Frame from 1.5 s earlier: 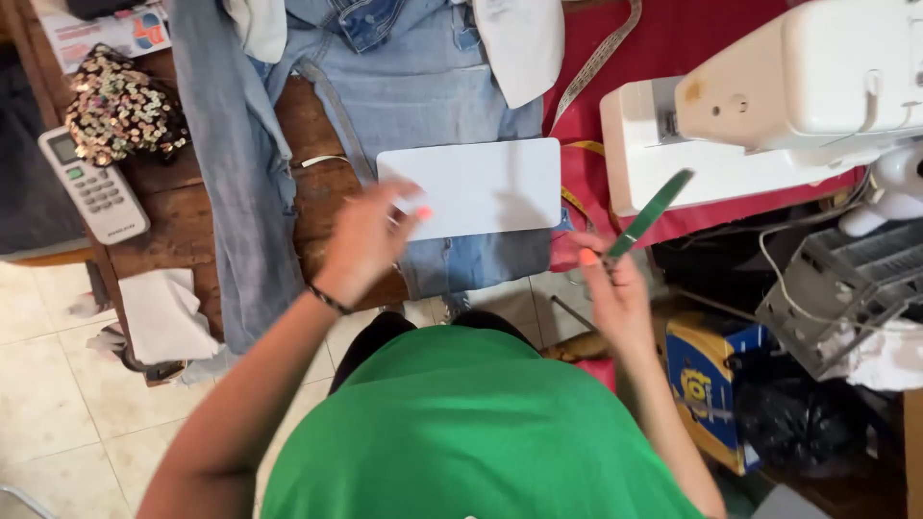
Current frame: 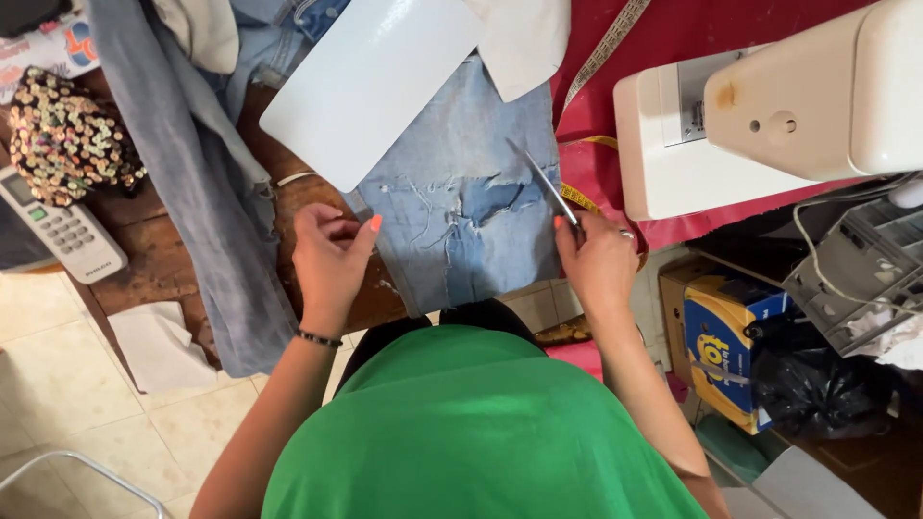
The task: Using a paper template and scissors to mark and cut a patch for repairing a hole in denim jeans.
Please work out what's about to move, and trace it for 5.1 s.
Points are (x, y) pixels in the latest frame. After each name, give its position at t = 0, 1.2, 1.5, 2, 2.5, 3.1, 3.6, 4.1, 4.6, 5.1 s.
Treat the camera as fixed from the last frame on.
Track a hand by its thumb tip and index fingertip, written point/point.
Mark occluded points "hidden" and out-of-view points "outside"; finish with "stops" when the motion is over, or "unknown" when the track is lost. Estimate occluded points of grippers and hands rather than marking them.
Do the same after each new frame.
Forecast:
metal scissors: (554, 196) (585, 290) (567, 262) (537, 217) (601, 222) (571, 238) (490, 235) (469, 226) (470, 230) (471, 220)
torn light blue jeans: (459, 137) (457, 142) (450, 151) (455, 152) (460, 146) (441, 153) (430, 157) (436, 156) stops
small denim scrap: (539, 223) (539, 223) (539, 223) (503, 219) hidden hidden hidden hidden hidden hidden
left hand: (376, 222)/(333, 217) (397, 302)/(392, 302) (467, 295)/(448, 278) (482, 282)/(483, 288) (455, 282)/(449, 270) (392, 295)/(369, 294) (443, 257)/(463, 238) (442, 270)/(457, 268) (460, 254)/(464, 254) (465, 247)/(464, 248)
right hand: (556, 224)/(571, 224) (545, 302)/(565, 307) (514, 314)/(521, 284) (537, 236)/(551, 223) (569, 232)/(589, 223) (548, 260)/(570, 253) (487, 275)/(489, 247) (470, 258)/(483, 244) (480, 262)/(471, 227) (473, 245)/(476, 218)

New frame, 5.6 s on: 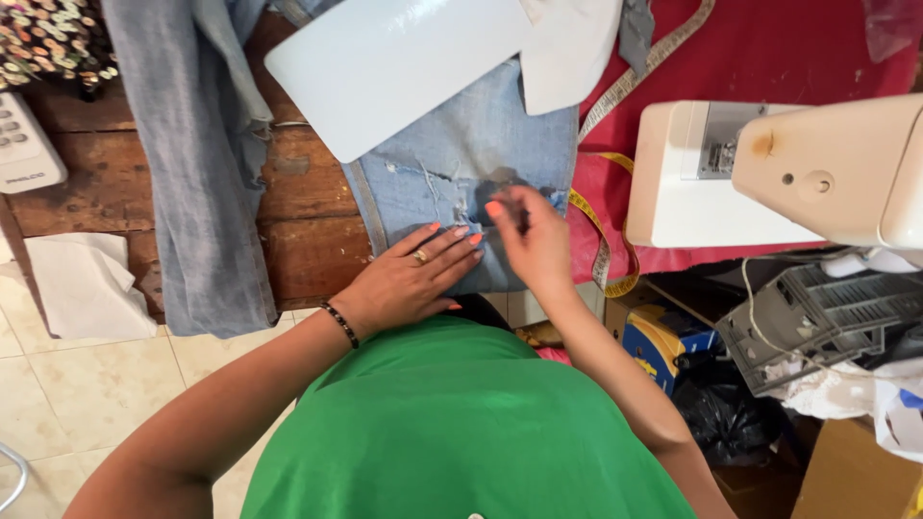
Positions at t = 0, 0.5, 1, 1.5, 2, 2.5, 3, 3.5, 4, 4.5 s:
metal scissors: (508, 211) (497, 179) (467, 160) (527, 213) (552, 278) (559, 285) (560, 312) (586, 340) (560, 344) (512, 316)
left hand: (468, 299)/(479, 252) (462, 281)/(475, 252) (450, 241)/(440, 187) (443, 211)/(412, 201) (412, 207)/(408, 207) (445, 244)/(450, 218) (449, 240)/(444, 234) (421, 254)/(423, 243) (443, 255)/(447, 251) (434, 243)/(437, 241)
right hand: (489, 205)/(503, 198) (471, 205)/(486, 199) (463, 186)/(474, 183) (519, 218)/(499, 199) (557, 315)/(520, 287) (547, 313)/(537, 297) (565, 350)/(540, 321) (519, 353)/(522, 337) (510, 338)/(510, 322) (523, 359)/(502, 358)

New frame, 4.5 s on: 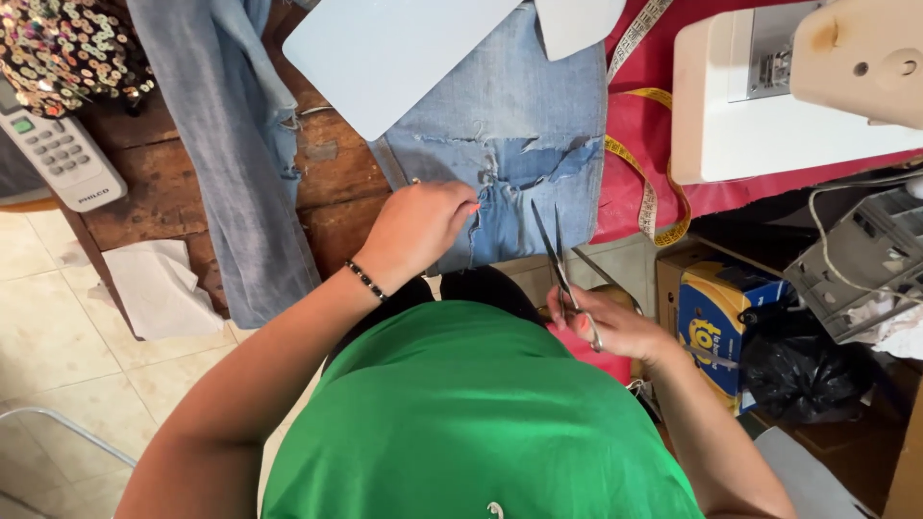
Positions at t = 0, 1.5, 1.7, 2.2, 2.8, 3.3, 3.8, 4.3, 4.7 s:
white rectangular paper template: (399, 36) (399, 36) (399, 36) (399, 36) (399, 36) (421, 7) (507, 162) (496, 159) (495, 156)
metal scissors: (560, 274) (536, 129) (476, 120) (486, 115) (518, 117) (683, 165) (664, 181) (563, 138) (566, 141)
left hand: (469, 210)/(473, 208) (480, 200)/(474, 168) (484, 202)/(479, 160) (458, 193)/(451, 168) (427, 159)/(421, 125) (326, 36)/(323, 17) (441, 133)/(444, 114) (415, 144)/(384, 85) (416, 172)/(408, 130)
right hand: (576, 315)/(554, 319) (515, 165)/(531, 157) (485, 166)/(502, 162) (495, 158)/(512, 149) (510, 162)/(535, 158) (637, 203)/(621, 211) (618, 197)/(631, 175) (554, 180)/(571, 151) (552, 182)/(571, 148)

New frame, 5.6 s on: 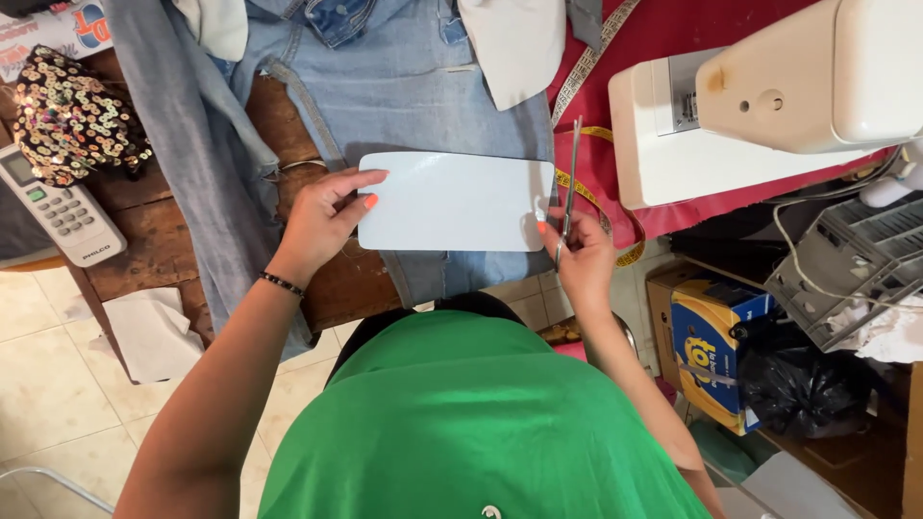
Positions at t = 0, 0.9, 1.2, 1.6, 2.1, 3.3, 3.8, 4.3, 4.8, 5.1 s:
white rectangular paper template: (456, 202) (487, 180) (449, 198) (456, 195) (454, 197) (459, 197) (463, 196) (458, 198) (456, 198) (468, 185)
metal scissors: (570, 199) (551, 185) (554, 188) (561, 200) (579, 198) (571, 194) (565, 187) (566, 178) (570, 189) (583, 191)
left hand: (369, 203)/(382, 175) (447, 138)/(446, 105) (380, 206)/(381, 166) (382, 214)/(384, 162) (382, 216)/(386, 163) (382, 215)/(392, 189) (389, 209)/(392, 197) (389, 211)/(391, 207) (489, 265)/(494, 199) (476, 208)/(495, 180)
right hand: (540, 227)/(556, 213) (532, 225)/(542, 207) (535, 225)/(548, 206) (537, 232)/(555, 227) (542, 227)/(557, 221) (545, 221)/(556, 225) (544, 215)/(554, 220) (541, 218)/(553, 221) (547, 211)/(556, 219) (561, 216)/(565, 222)

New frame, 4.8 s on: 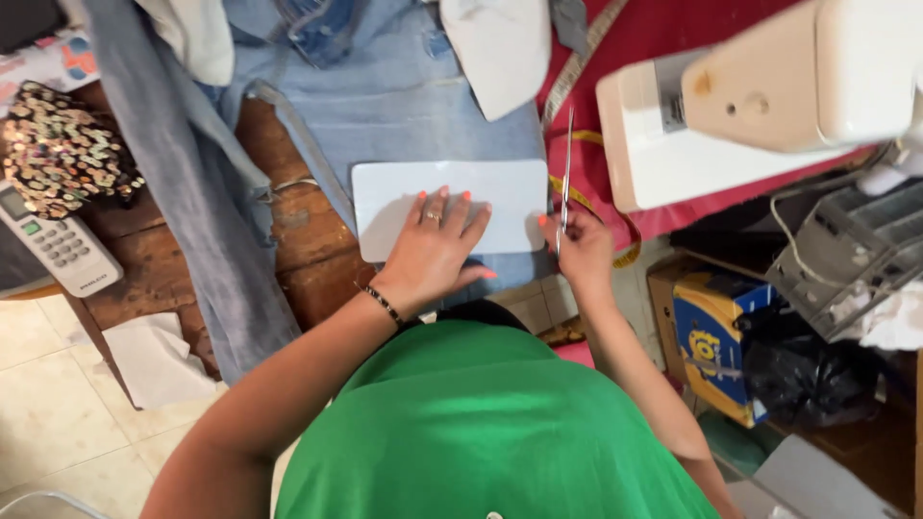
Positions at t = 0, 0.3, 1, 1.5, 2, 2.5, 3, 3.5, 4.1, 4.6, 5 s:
white rectangular paper template: (450, 209) (456, 196) (490, 190) (467, 190) (456, 206) (452, 190) (458, 206) (460, 196) (457, 196) stops
metal scissors: (564, 195) (573, 196) (569, 278) (563, 264) (592, 287) (561, 269) (560, 269) (498, 309) (462, 298) (535, 163) (500, 140)
left hand: (486, 274)/(489, 208) (471, 219)/(488, 190) (507, 216)/(522, 196) (488, 227)/(504, 199) (484, 251)/(505, 224) (476, 219)/(479, 219) (464, 261)/(486, 224) (455, 233)/(481, 221) (455, 231)/(474, 222) (441, 218)/(465, 212) (441, 215)/(474, 197)
right hand: (542, 217)/(551, 224) (556, 222)/(560, 228) (579, 316)/(579, 309) (570, 308)/(582, 310) (602, 335)/(607, 328) (564, 304)/(584, 316) (561, 304)/(581, 317) (510, 299)/(495, 282) (484, 286)/(488, 277) (535, 207)/(554, 196) (491, 259)/(477, 244)

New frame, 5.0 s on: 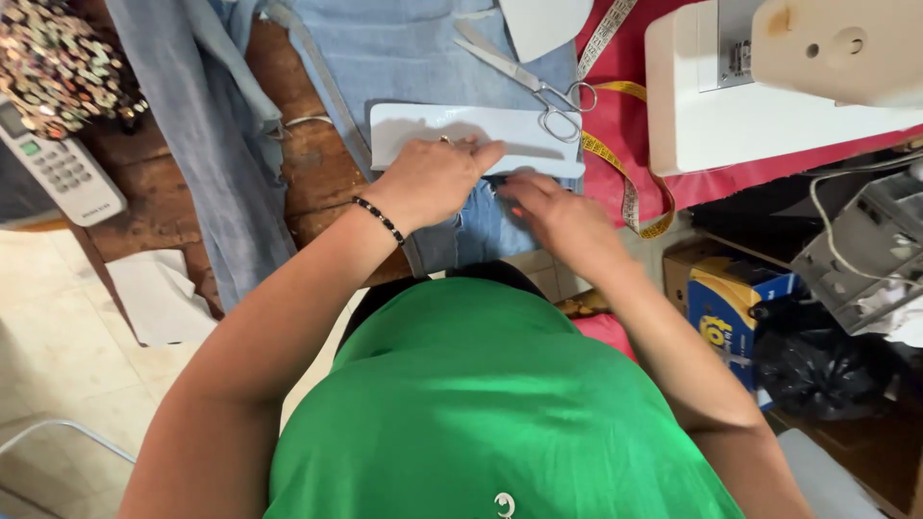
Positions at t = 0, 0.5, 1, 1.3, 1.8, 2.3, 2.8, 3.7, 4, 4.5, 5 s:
white rectangular paper template: (476, 138) (469, 137) (476, 142) (476, 145) (476, 147) (479, 146) (475, 155) (464, 161) (461, 157) (485, 158) (469, 159)
metal scissors: (534, 84) (534, 84) (534, 84) (534, 84) (534, 84) (534, 84) (534, 84) (536, 88) (534, 81) (537, 228) (464, 269)
left hand: (464, 162)/(501, 145) (469, 167)/(499, 148) (485, 182)/(499, 151) (490, 192)/(500, 148) (486, 183)/(501, 147) (485, 176)/(502, 149) (487, 187)/(489, 184) (461, 192)/(469, 132) (398, 212)/(432, 189) (418, 153)/(451, 166) (401, 197)/(410, 194)
right hand: (514, 213)/(501, 196) (522, 211)/(509, 190) (506, 192)/(515, 188) (513, 209)/(507, 200) (519, 213)/(500, 203) (497, 201)/(505, 199) (545, 211)/(561, 204) (561, 126)/(559, 84) (554, 117)/(574, 93) (556, 273)/(532, 262) (494, 293)/(472, 319)

